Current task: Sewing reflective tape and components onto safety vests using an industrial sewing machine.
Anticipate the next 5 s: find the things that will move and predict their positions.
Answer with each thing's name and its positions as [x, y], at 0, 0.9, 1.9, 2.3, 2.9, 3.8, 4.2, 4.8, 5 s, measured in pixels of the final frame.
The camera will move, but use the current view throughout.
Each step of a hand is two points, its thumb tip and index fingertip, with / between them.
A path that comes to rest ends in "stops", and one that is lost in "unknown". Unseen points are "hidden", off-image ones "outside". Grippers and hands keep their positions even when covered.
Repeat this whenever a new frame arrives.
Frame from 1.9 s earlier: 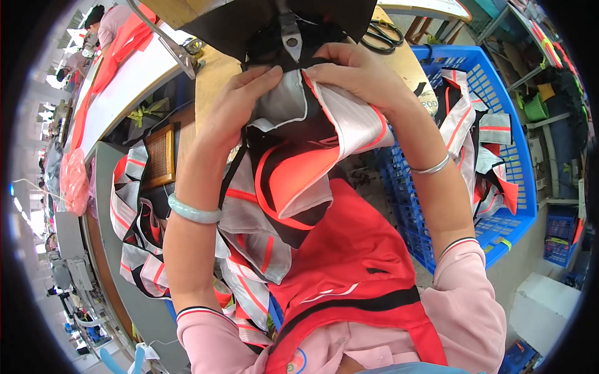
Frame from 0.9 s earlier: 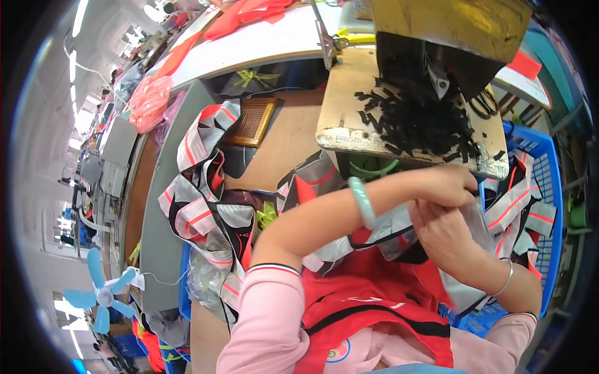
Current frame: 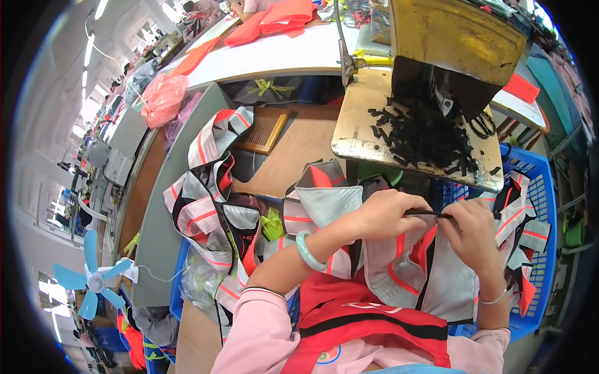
grey fabric vest piece with neon orange stripes and black trim: [421, 262] [425, 204] [419, 189] [410, 179] [415, 255] [456, 266] [458, 267] [433, 245] [443, 234]
grey and orange fabric vest piece with stitched squares: [323, 210] hidden hidden hidden [338, 213] [339, 215] [343, 242] [376, 224] [387, 211]
left hand: [421, 224]/[427, 212] [423, 139]/[415, 131] [418, 118]/[411, 111] [412, 106]/[405, 101] [418, 224]/[417, 215] [432, 232]/[428, 231] [391, 262]/[394, 247] [418, 213]/[418, 204] [427, 188]/[425, 180]
right hand: [442, 223]/[448, 218] [456, 146]/[454, 145] [449, 125]/[445, 123] [459, 115]/[459, 113] [450, 251]/[452, 249] [398, 257]/[404, 244] [402, 259]/[410, 249] [451, 220]/[456, 212] [459, 191]/[461, 187]

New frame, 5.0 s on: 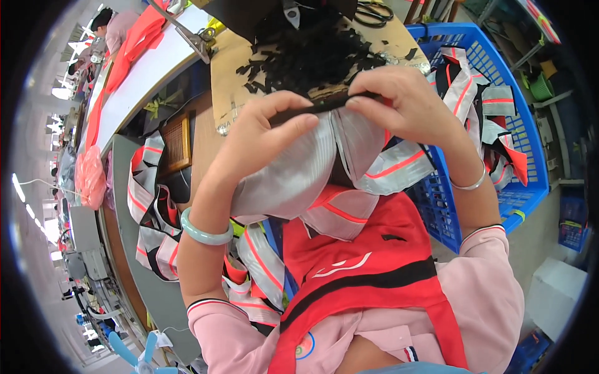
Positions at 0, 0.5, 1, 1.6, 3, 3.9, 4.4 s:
grey fabric vest piece with neon orange stripes and black trim: [365, 164] [352, 149] [346, 145] [345, 136] [514, 124] [475, 119] [475, 119]
grey and orange fabric vest piece with stitched squares: [285, 173] [276, 138] [274, 123] [273, 118] [311, 217] [356, 207] [350, 212]
left hand: [313, 124]/[310, 114] [296, 66]/[295, 64] [284, 52]/[286, 48] [282, 43]/[282, 39] [310, 174]/[310, 164] [338, 177]/[338, 172] [346, 152]/[345, 149]
right hand: [356, 105]/[358, 97] [332, 55]/[337, 57] [317, 41]/[322, 43] [317, 31]/[320, 36] [552, 113]/[556, 97] [405, 187]/[386, 166] [360, 158]/[357, 134]

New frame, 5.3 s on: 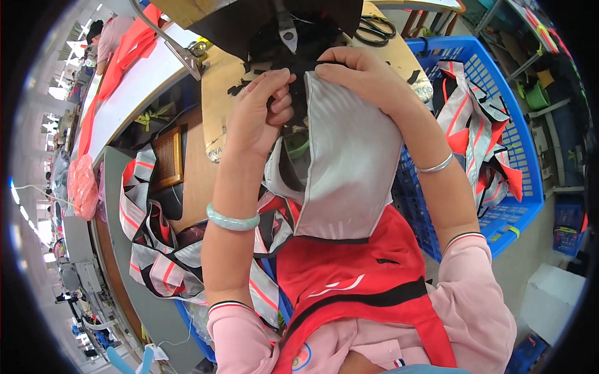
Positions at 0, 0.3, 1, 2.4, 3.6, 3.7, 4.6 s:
grey and orange fabric vest piece with stitched squares: [342, 164] [334, 154] [357, 163] [329, 224] [299, 157] stops
right hand: [320, 73]/[317, 75] [312, 65]/[310, 67] [358, 87]/[350, 85] [372, 162]/[364, 130] [308, 69]/[303, 72] [310, 68]/[305, 71] [318, 66]/[318, 67]

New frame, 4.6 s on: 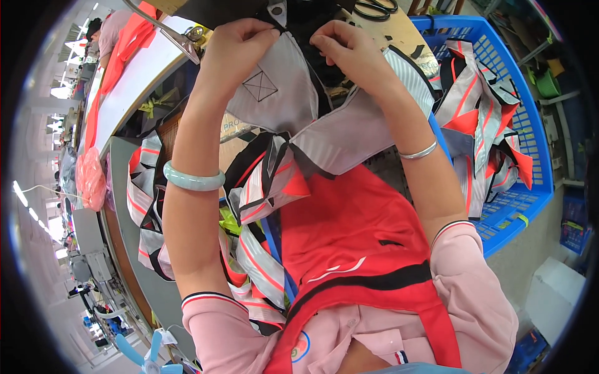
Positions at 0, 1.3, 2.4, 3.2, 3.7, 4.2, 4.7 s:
grey and orange fabric vest piece with stitched squares: [299, 138] [295, 135] [332, 140] [340, 153] [335, 144] [336, 138] [332, 136]
left hand: [273, 36]/[270, 34] [268, 32]/[265, 28] [317, 96]/[322, 96] [294, 54]/[293, 52] [285, 41]/[287, 43] [280, 35]/[280, 37] [277, 32]/[276, 36]
right hand: [314, 41]/[315, 42] [323, 16]/[322, 20] [371, 110]/[371, 78] [323, 54]/[333, 48] [313, 41]/[321, 39] [306, 33]/[316, 32] [306, 30]/[315, 30]

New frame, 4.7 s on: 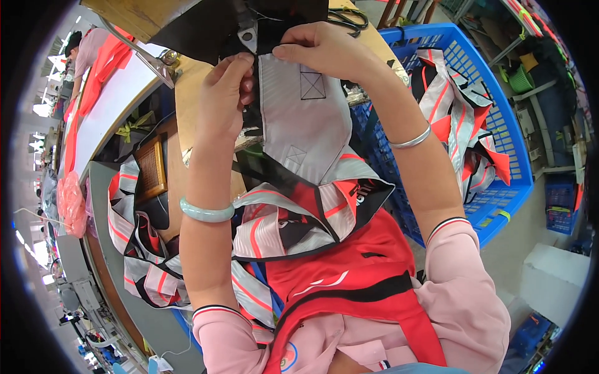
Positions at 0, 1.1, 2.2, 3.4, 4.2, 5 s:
grey and orange fabric vest piece with stitched squares: [307, 159] [389, 174] [504, 195] [373, 192] [300, 202] [283, 165]
left hand: [250, 58]/[250, 62] [341, 244]/[344, 233] [340, 219]/[360, 199] [321, 215]/[314, 180] [228, 155]/[226, 140] [220, 105]/[215, 99]
right hand: [278, 55]/[287, 53] [469, 157]/[470, 150] [582, 224]/[578, 221] [335, 198]/[337, 193] [289, 152]/[294, 137] [267, 91]/[285, 91]

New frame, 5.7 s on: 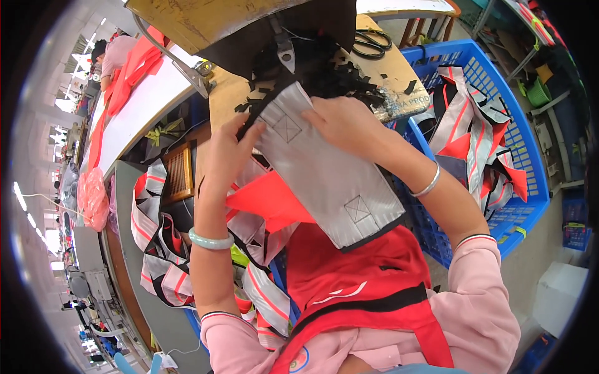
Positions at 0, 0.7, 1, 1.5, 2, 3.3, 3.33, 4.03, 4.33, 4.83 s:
grey and orange fabric vest piece with stitched squares: [314, 178] [361, 234] [347, 209] [375, 244] [355, 212] [334, 167] [334, 166] [315, 208] [308, 227] [327, 233]
left hand: [262, 128]/[254, 126] [337, 208]/[335, 200] [324, 218]/[319, 210] [324, 210]/[318, 203] [317, 159]/[312, 151] [280, 88]/[279, 85] [279, 86]/[280, 84] [330, 162]/[322, 158] [364, 175]/[357, 178] [316, 252]/[326, 236]
right hand: [311, 115]/[325, 118] [342, 222]/[332, 188] [342, 219]/[348, 211] [351, 211]/[345, 197] [352, 140]/[351, 134] [314, 74]/[313, 75] [313, 73]/[313, 74] [350, 198]/[346, 186] [344, 218]/[345, 210] [375, 220]/[383, 209]

